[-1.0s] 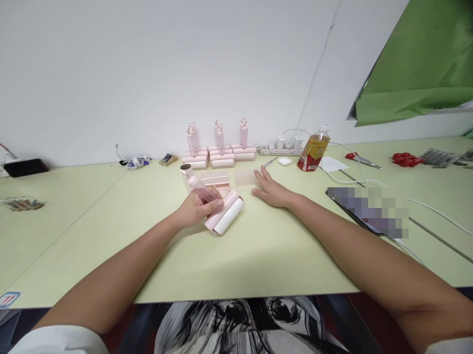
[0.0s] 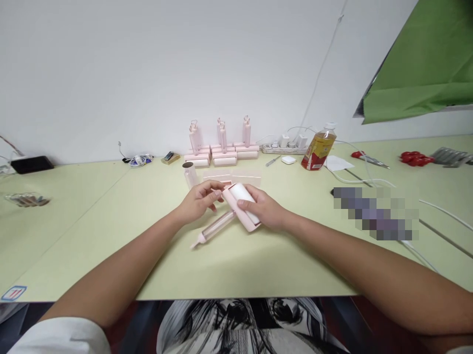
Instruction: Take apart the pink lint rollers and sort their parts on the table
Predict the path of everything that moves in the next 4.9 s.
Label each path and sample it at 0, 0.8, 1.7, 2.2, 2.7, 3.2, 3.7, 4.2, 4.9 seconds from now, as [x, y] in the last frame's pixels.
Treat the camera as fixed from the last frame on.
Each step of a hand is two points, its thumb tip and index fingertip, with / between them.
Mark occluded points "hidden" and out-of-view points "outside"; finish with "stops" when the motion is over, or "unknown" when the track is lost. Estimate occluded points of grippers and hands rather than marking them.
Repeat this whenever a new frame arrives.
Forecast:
pink lint roller frame: [239, 210] [231, 225] [231, 229] stops
white adhesive paper roll: [245, 200] [234, 203] [237, 202] [236, 211] [236, 210] [231, 207] [234, 204] [243, 199] [240, 194]
clear roller handle tube: [218, 226] [218, 250] stops
pink handle cap with loop: [200, 240] [208, 276] [204, 272] stops
left hand: [224, 192]/[226, 190] [227, 207]/[216, 201] [227, 205]/[226, 190] [225, 206]/[225, 195] [222, 211]/[219, 198] [225, 209]/[228, 189] [228, 208]/[229, 189] [221, 206]/[231, 195] [220, 194]/[228, 184]
right hand: [236, 201]/[233, 190] [228, 207]/[227, 204] [238, 208]/[228, 195] [255, 182]/[250, 174] [258, 183]/[253, 174] [244, 213]/[236, 198] [249, 204]/[232, 199] [258, 200]/[244, 195] [249, 188]/[239, 184]

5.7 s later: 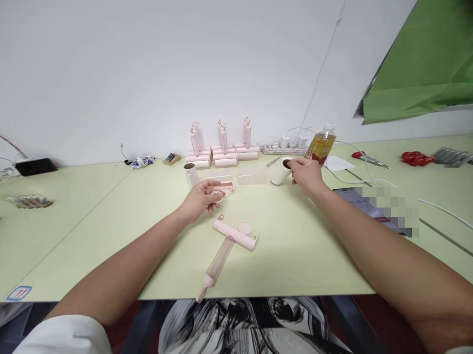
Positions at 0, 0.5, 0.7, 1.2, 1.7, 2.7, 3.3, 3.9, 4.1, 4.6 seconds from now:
pink lint roller frame: [235, 235] [235, 235] [235, 235] [235, 235] [235, 235] [227, 218] [217, 199] [227, 202] [230, 206] [229, 210]
clear roller handle tube: [220, 259] [220, 259] [220, 259] [220, 259] [220, 259] [229, 248] [230, 218] [239, 204] [241, 208] [243, 208]
pink handle cap with loop: [207, 284] [207, 284] [207, 284] [207, 284] [207, 284] [235, 278] [243, 238] hidden hidden hidden
round pink end cap: [220, 196] [219, 198] [219, 201] [223, 199] [232, 197] [247, 200] [244, 199] hidden hidden hidden
round pink end cap: [245, 228] [245, 228] [245, 228] [255, 199] hidden hidden hidden hidden hidden hidden
left hand: [226, 195]/[221, 185] [226, 198]/[224, 195] [224, 199]/[225, 196] [229, 201]/[224, 191] [239, 203]/[237, 191] [229, 221]/[225, 224] [222, 195]/[214, 203] [230, 206]/[236, 203] [230, 208]/[243, 202] [234, 212]/[238, 212]
right hand: [287, 162]/[286, 165] [287, 158]/[285, 158] [255, 206]/[251, 210] [251, 203]/[244, 201] [239, 203]/[239, 206] [253, 204]/[251, 206] [246, 196]/[245, 200] [245, 208]/[239, 211] [244, 212]/[246, 219] [244, 217]/[248, 218]

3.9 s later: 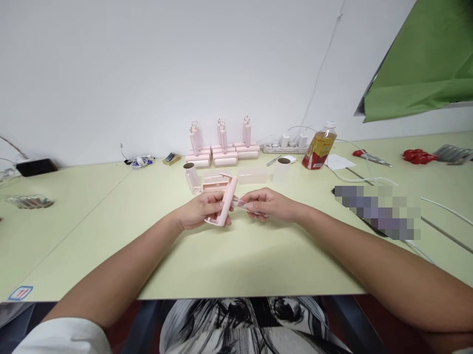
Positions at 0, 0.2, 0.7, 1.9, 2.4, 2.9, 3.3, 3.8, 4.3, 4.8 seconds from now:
pink lint roller frame: [227, 202] [230, 206] [229, 210] [208, 207] [262, 178] [260, 188] [252, 185] stops
clear roller handle tube: [239, 204] [242, 207] [243, 207] [264, 180] [251, 198] [241, 213] [243, 210] [252, 192] [262, 173] [242, 194]
left hand: [230, 205]/[236, 203] [230, 208]/[243, 202] [234, 212]/[238, 211] [212, 212]/[229, 210] [252, 176]/[250, 178] [253, 185]/[249, 184] [253, 171]/[255, 165] [251, 177]/[254, 166] [249, 178]/[253, 168] [241, 202]/[240, 193]
right hand: [245, 207]/[239, 211] [244, 212]/[246, 219] [245, 216]/[248, 217] [268, 186]/[271, 189] unknown

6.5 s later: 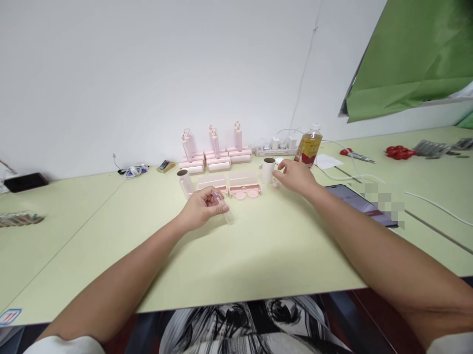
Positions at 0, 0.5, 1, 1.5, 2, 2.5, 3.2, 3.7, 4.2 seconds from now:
clear roller handle tube: [223, 208] [261, 177] [269, 178] stops
pink handle cap with loop: [279, 171] [278, 174] [277, 178] [275, 184] stops
left hand: [231, 208]/[222, 202] [242, 215]/[240, 203] [244, 230]/[244, 226] [240, 231]/[239, 230] [239, 227]/[232, 228] [238, 227]/[231, 227] [238, 226]/[231, 228] [238, 227]/[240, 224] [238, 227]/[239, 225]
right hand: [274, 175]/[276, 174] [256, 189]/[262, 191] [265, 182]/[271, 183] [244, 222]/[255, 221] [237, 225]/[244, 226] [238, 224]/[244, 226] [238, 225]/[244, 227] [270, 169]/[267, 164] [279, 163]/[274, 162]

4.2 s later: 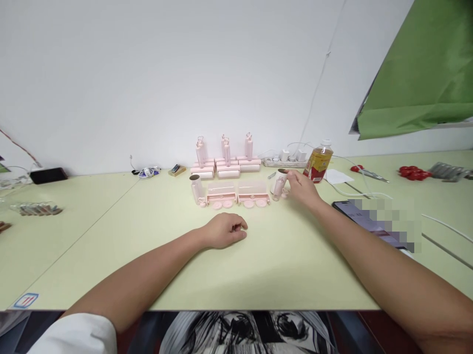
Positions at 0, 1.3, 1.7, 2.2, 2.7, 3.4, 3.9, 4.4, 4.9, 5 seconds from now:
white adhesive paper roll: [279, 181] [239, 215] [240, 217] [243, 220] [245, 221] [244, 217] [245, 217] [238, 220] [236, 208] [235, 206]
round pink end cap: [261, 203] hidden [259, 209] [251, 210] [251, 213] [251, 209] [251, 209] [234, 202] hidden hidden
left hand: [245, 235]/[246, 233] [248, 227]/[242, 219] [250, 231]/[241, 223] [254, 235]/[249, 221] [254, 236]/[249, 223] [251, 232]/[247, 219] [251, 232]/[249, 211] [242, 218]/[234, 202] [226, 193]/[223, 200] [225, 192]/[224, 198]
right hand: [288, 174]/[283, 173] [260, 214]/[253, 203] [260, 213]/[252, 214] [256, 203]/[254, 203] [252, 207]/[244, 207] [264, 205]/[253, 202] [253, 216]/[245, 214] [255, 221]/[250, 219] [255, 213]/[265, 214] [253, 210]/[264, 213]

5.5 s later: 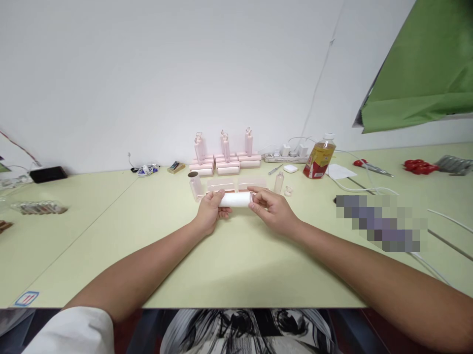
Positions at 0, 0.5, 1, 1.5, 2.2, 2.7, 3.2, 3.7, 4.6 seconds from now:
pink lint roller frame: [245, 191] hidden hidden hidden [254, 201] [250, 217] [249, 228] [249, 227] [247, 233]
white adhesive paper roll: [236, 200] [239, 201] [241, 204] [239, 210] [231, 203] [227, 202] [234, 208] [237, 214] [240, 221]
round pink end cap: [251, 199] [253, 196] [252, 194] [244, 195] [234, 187] [230, 185] [238, 191] [244, 196] [253, 213]
left hand: [226, 189]/[229, 193] [231, 193]/[236, 197] [244, 210]/[242, 207] [246, 218]/[238, 188] [239, 206]/[229, 184] [227, 198]/[227, 187] [236, 207]/[236, 192] [241, 213]/[243, 196] [241, 231]/[253, 210]
right hand: [251, 205]/[257, 208] [254, 200]/[258, 204] [256, 202]/[258, 192] [253, 207]/[247, 194] [269, 203]/[271, 204] [263, 203]/[260, 204] [248, 210]/[254, 212] [249, 202]/[249, 209] [249, 212]/[246, 218]

